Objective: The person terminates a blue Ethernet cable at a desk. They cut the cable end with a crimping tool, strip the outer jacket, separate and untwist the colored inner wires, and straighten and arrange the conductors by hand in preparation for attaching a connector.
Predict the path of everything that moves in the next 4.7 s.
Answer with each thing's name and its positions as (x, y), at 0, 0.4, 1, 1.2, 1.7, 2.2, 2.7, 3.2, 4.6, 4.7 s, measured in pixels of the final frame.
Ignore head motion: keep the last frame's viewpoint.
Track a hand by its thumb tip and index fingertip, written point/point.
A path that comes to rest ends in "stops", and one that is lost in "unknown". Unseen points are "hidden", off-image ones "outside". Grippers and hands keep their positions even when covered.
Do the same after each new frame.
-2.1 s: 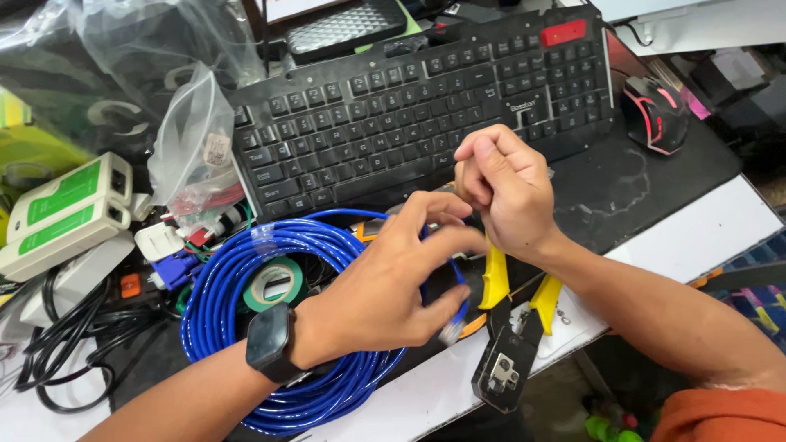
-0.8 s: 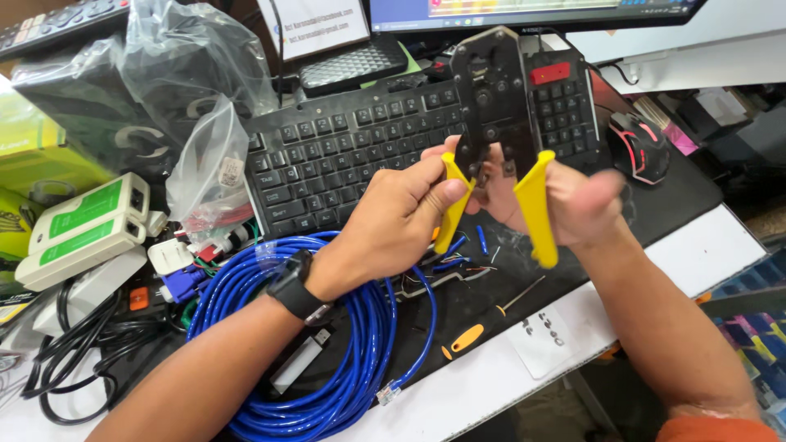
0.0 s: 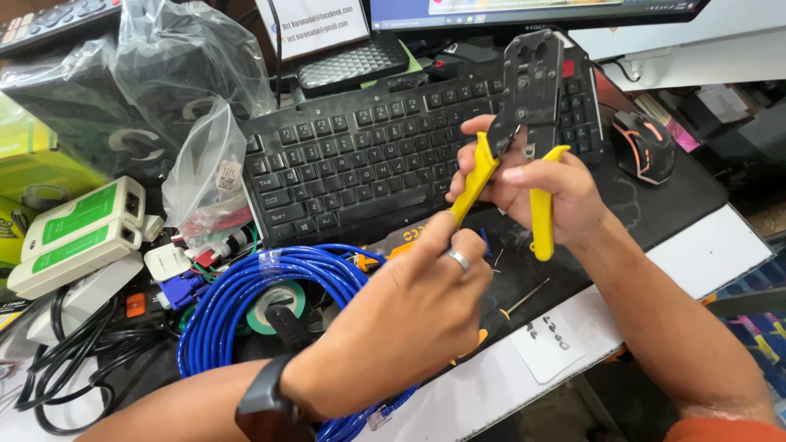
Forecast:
black crimping tool with yellow handles: (526, 138) (531, 139) (545, 127) (556, 131) (571, 134) (572, 136) (563, 138) (573, 134) (535, 120) (533, 126)
coiled blue Ethernet cable: (289, 338) (293, 350) (311, 352) (313, 346) (313, 345) (313, 344) (313, 343) stops
left hand: (442, 316)/(429, 297) (455, 333)/(438, 324) (429, 230)/(488, 200) (443, 150)/(426, 154) (433, 144)/(405, 172) (424, 127)/(395, 160) (428, 135)/(399, 164) (430, 132)/(406, 146) (449, 98)/(454, 70) (446, 99)/(446, 89)
right hand: (514, 177)/(468, 126) (526, 164)/(478, 120) (542, 165)/(499, 96) (552, 179)/(514, 81) (549, 188)/(531, 135) (532, 193)/(554, 109) (513, 183)/(610, 66) (520, 182)/(621, 65) (541, 161)/(493, 128) (524, 169)/(501, 114)

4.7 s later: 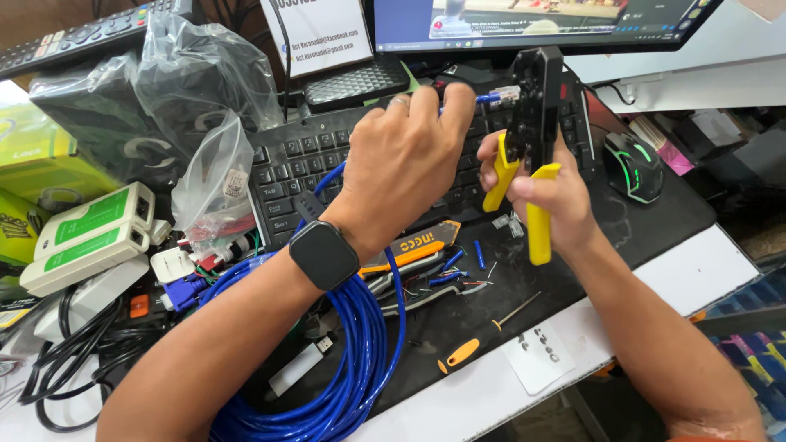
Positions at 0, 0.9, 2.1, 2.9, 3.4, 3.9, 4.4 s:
black crimping tool with yellow handles: (531, 145) (517, 173) (488, 210) (475, 229) (471, 231) (472, 228) (479, 190)
left hand: (447, 117)/(447, 107) (462, 140)/(465, 124) (442, 181)/(437, 174) (444, 179)/(437, 164) (434, 174)/(460, 161) (438, 171)/(457, 168) (417, 141)/(432, 136)
right hand: (521, 186)/(500, 132) (488, 220)/(536, 115) (468, 225)/(505, 173) (448, 237)/(542, 164) (443, 249)/(520, 166) (441, 252)/(519, 157) (501, 205)/(531, 140)

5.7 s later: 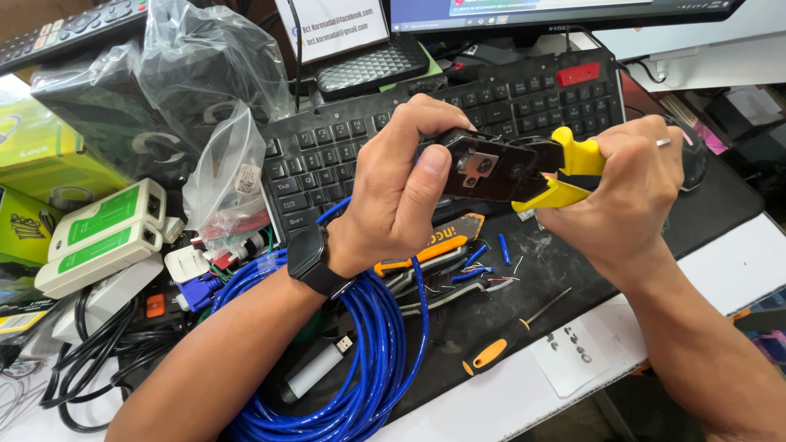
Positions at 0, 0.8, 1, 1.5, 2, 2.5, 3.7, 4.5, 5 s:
left hand: (438, 149)/(453, 131) (442, 145)/(446, 125) (454, 151)/(458, 129) (450, 152)/(460, 136) (457, 158)/(458, 139) (435, 144)/(455, 134) (458, 156)/(467, 131) (464, 164)/(467, 144) (472, 167)/(477, 145)
right hand: (534, 168)/(592, 156) (535, 164)/(588, 150) (537, 169)/(584, 149) (539, 160)/(582, 129) (531, 159)/(573, 118) (538, 161)/(576, 137) (539, 165)/(574, 136) (531, 172)/(570, 161) (531, 170)/(558, 132)

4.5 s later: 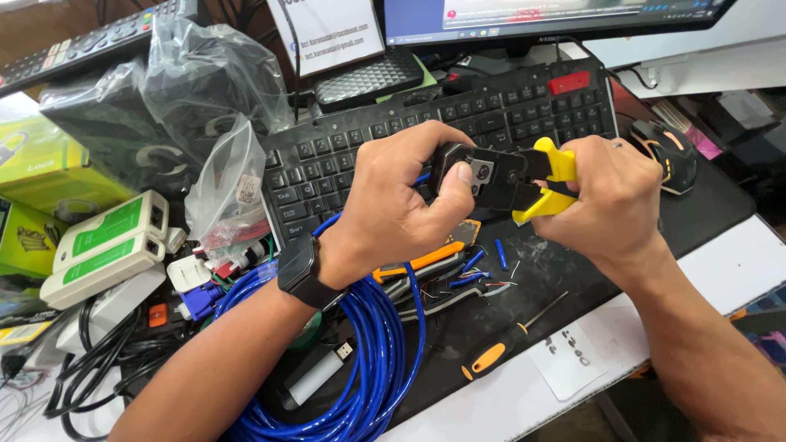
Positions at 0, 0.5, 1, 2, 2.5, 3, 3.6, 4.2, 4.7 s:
black crimping tool with yellow handles: (522, 180) (523, 177) (526, 169) (530, 167) (532, 174) (535, 177) (550, 193) (486, 259) (486, 282)
left hand: (462, 171)/(464, 151) (470, 174)/(475, 153) (471, 170)/(489, 145) (484, 168)/(487, 146) (479, 163)/(495, 153) (481, 166)/(501, 163) (491, 179)/(510, 174) (477, 140)/(470, 132) (496, 209)/(479, 184)
right hand: (528, 178)/(567, 167) (529, 177)/(554, 138) (503, 194)/(549, 104) (500, 205)/(543, 98) (498, 208)/(551, 96) (503, 205)/(558, 98) (525, 209)/(544, 125) (515, 270)/(478, 207) (523, 314)/(469, 231)

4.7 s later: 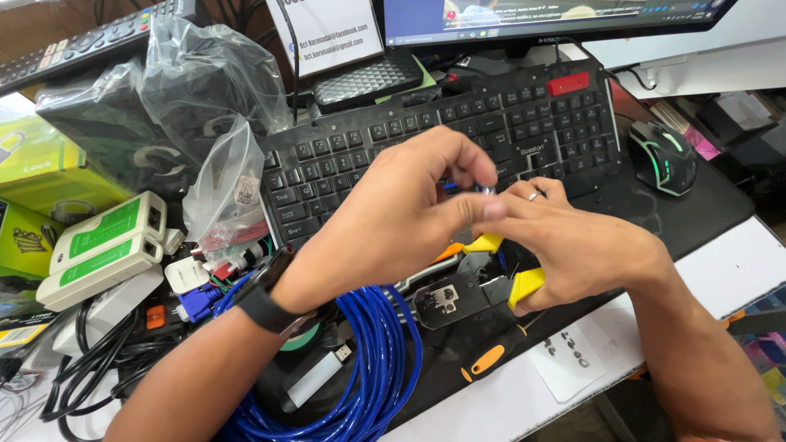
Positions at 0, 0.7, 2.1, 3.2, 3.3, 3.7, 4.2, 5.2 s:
black crimping tool with yellow handles: (485, 282) (487, 272) (508, 264) (508, 264) (508, 264) (501, 260) (512, 265) (503, 165)
coiled blue Ethernet cable: (322, 351) (324, 351) (328, 344) (320, 320) (316, 313) (314, 316) (319, 317) (328, 304)
left hand: (495, 210)/(478, 185) (519, 218)/(504, 197) (359, 299)/(384, 274) (432, 224)/(425, 177) (490, 198)/(499, 156) (447, 155)/(443, 153) (430, 155)/(418, 153) (448, 174)/(441, 174)
right hand: (522, 314)/(468, 232) (525, 309)/(494, 236) (498, 275)/(488, 227) (467, 200)/(452, 203) (468, 199)/(458, 213) (491, 274)/(486, 216) (538, 303)/(519, 221) (536, 198)/(484, 171)

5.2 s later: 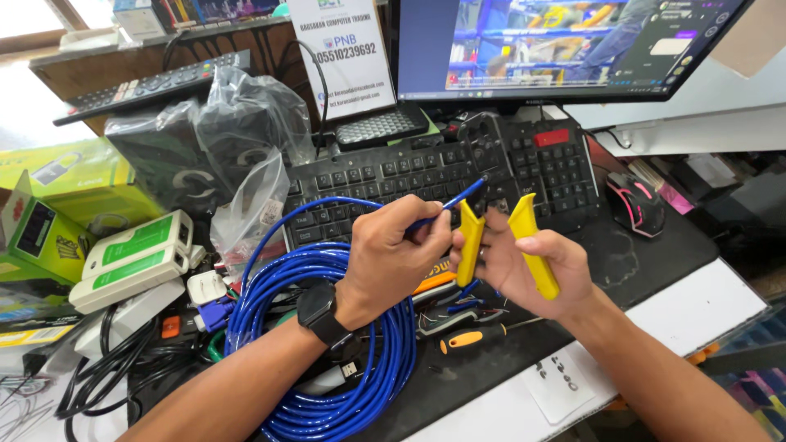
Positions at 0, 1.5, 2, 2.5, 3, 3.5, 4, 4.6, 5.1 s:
black crimping tool with yellow handles: (497, 203) (480, 228) (485, 230) (485, 229) (476, 229) (478, 226) (478, 238) (482, 254) (556, 211)
coiled blue Ethernet cable: (322, 338) (317, 342) (318, 351) (318, 345) (316, 346) (317, 352) (315, 346) (316, 345) (313, 352)
left hand: (445, 215)/(438, 215) (458, 235)/(465, 208) (461, 237)/(466, 216) (464, 234)/(465, 214) (455, 235)/(465, 213) (459, 238)/(469, 221) (445, 245)/(457, 240) (448, 266)/(465, 246) (450, 227)/(454, 215)
right hand: (527, 241)/(478, 214) (465, 286)/(471, 199) (475, 297)/(479, 204) (481, 295)/(469, 220) (463, 286)/(473, 201) (467, 283)/(477, 213) (484, 274)/(495, 203) (495, 282)/(497, 217) (526, 277)/(536, 183)

